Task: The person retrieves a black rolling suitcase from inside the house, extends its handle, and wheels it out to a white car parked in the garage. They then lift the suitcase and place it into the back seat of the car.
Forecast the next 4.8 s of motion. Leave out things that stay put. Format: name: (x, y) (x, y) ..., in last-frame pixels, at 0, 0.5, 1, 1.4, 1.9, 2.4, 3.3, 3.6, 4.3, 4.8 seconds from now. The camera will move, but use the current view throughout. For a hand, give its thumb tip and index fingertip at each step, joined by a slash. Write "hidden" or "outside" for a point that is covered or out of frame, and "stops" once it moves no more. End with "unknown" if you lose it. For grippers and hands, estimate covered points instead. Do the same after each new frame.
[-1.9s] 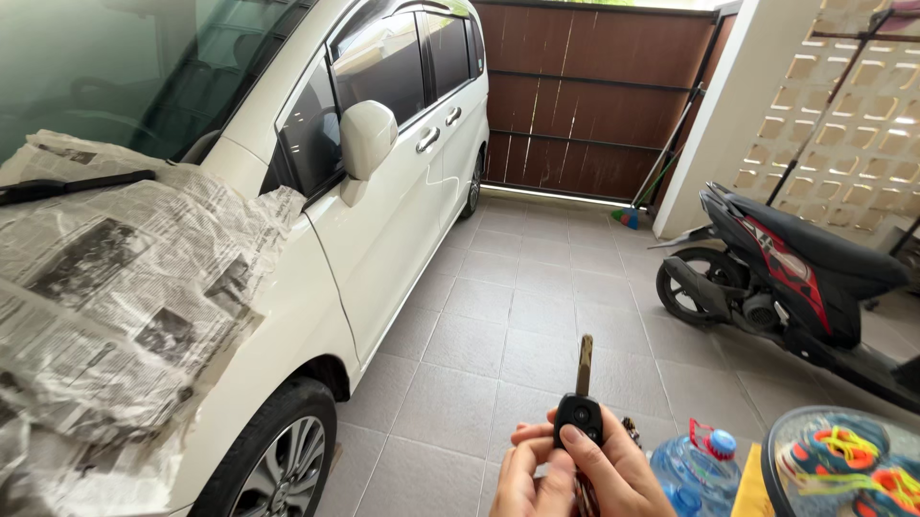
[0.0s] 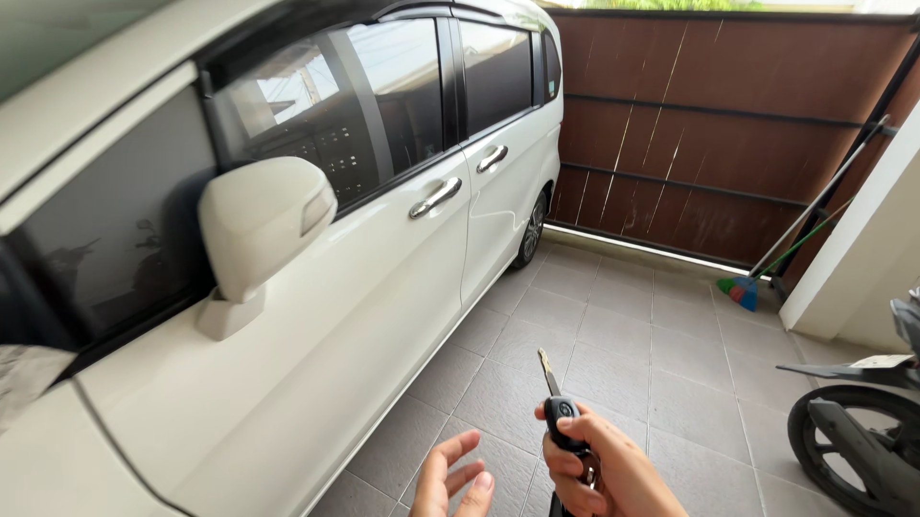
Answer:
car key with black key pouch: (566, 431) (570, 356) (559, 298) (586, 264) (629, 294) (753, 293) hidden hidden hidden hidden
left hand: (484, 472)/(472, 433) (499, 385)/(489, 370) (496, 314)/(486, 310) (549, 313)/(541, 304) (629, 304)/(624, 284) (742, 263)/(759, 260) unknown
right hand: (569, 415)/(544, 418) (570, 344)/(554, 350) (562, 285)/(547, 295) (591, 246)/(573, 251) (668, 270)/(702, 277) (831, 334)/(829, 339) unknown

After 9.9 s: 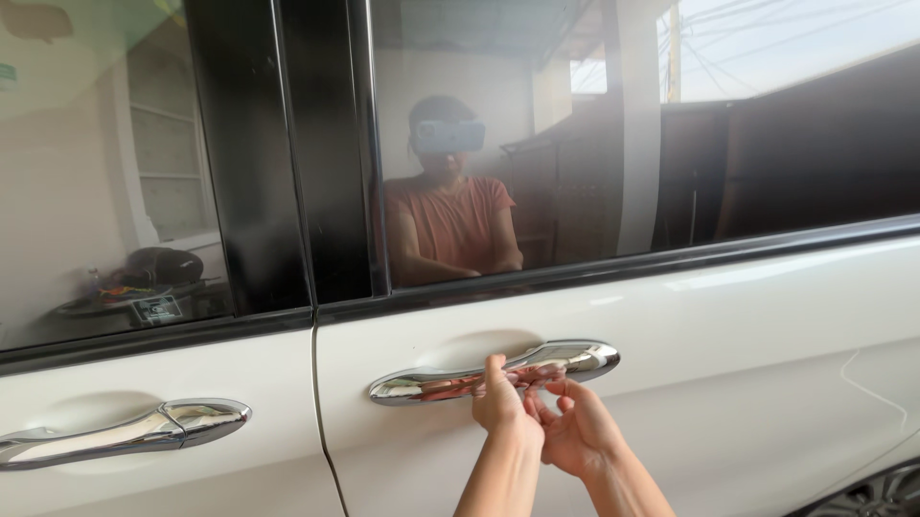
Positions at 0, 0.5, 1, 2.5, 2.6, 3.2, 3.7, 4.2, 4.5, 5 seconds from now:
white car's sliding rear door: (632, 309) (591, 324) (585, 322) outside stops
left hand: (499, 356)/(504, 370) (431, 375)/(441, 395) (425, 382)/(440, 399) (678, 315)/(639, 299) (692, 319)/(644, 306) (740, 333)/(692, 309) (750, 325)/(710, 296) (769, 322)/(728, 299) unknown
right hand: (549, 383)/(550, 388) (481, 414)/(485, 414) (479, 423)/(475, 418) (900, 308)/(796, 287) outside/(828, 284) outside outside outside outside outside/(843, 376)

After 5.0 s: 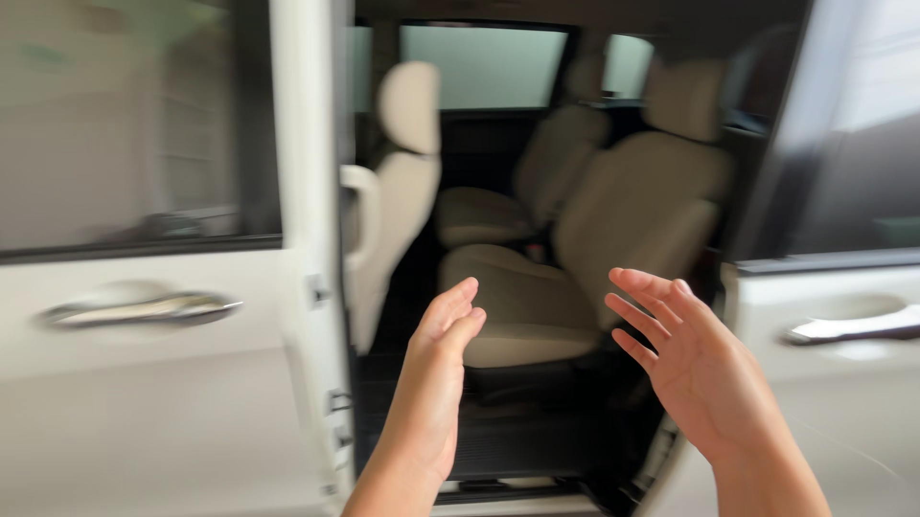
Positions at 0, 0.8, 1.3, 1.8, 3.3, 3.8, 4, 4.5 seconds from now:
right hand: (682, 285)/(627, 279) outside unknown

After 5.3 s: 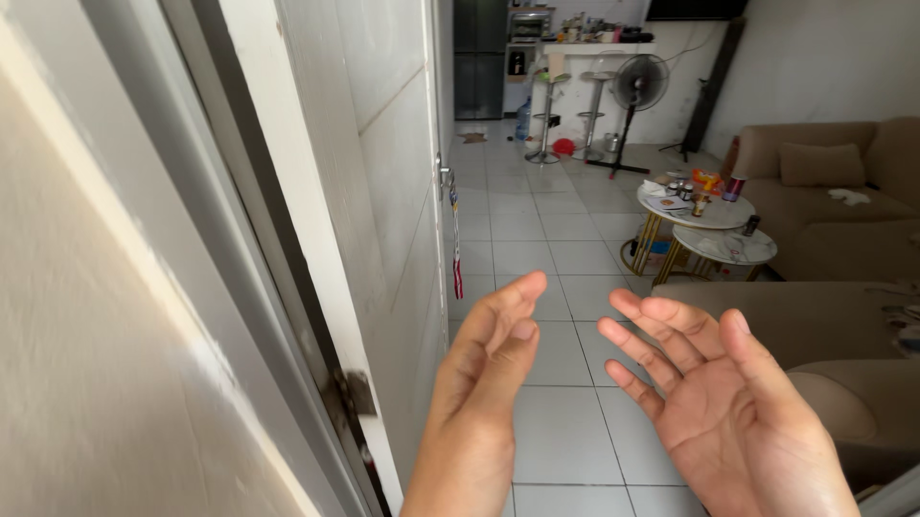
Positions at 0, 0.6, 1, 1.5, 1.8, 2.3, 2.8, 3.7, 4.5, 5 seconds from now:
left hand: (523, 326)/(541, 282) (531, 239)/(546, 213) (576, 178)/(573, 159) (643, 159)/(633, 141) (641, 132)/(636, 116) (608, 78)/(608, 76) (576, 56)/(578, 56) (513, 23)/(514, 28) (474, 4)/(469, 9) (438, 9)/(435, 12)
right hand: (735, 313)/(644, 309) (701, 222)/(628, 224) (747, 165)/(673, 161) (806, 137)/(733, 144) (792, 121)/(727, 131) (722, 90)/(678, 99) (676, 54)/(645, 61) (561, 18)/(541, 27) outside/(505, 8) (476, 10)/(464, 17)

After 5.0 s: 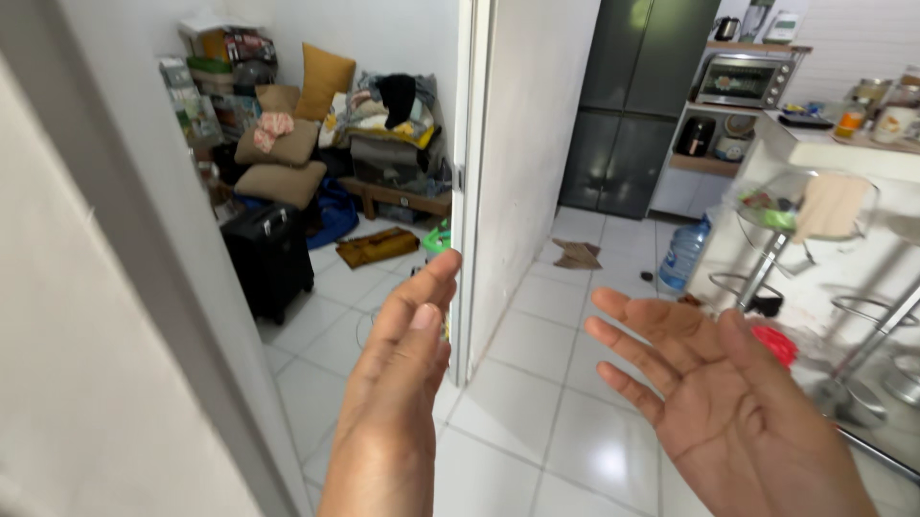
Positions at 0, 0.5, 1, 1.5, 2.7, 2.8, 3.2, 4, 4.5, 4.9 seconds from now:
left hand: (422, 307)/(446, 263) (311, 149)/(328, 139) (315, 107)/(321, 103) (279, 111)/(284, 110) (118, 84)/(128, 82) (112, 82)/(122, 81) (121, 84)/(129, 83) (133, 70)/(137, 72) (140, 90)/(136, 92) (150, 104)/(147, 111)
right hand: (730, 305)/(632, 313) (477, 149)/(429, 161) (411, 88)/(382, 102) (357, 85)/(336, 100) (208, 74)/(189, 83) (201, 73)/(183, 82) (199, 69)/(184, 79) (171, 66)/(159, 73) (151, 74)/(147, 81) (157, 88)/(154, 95)

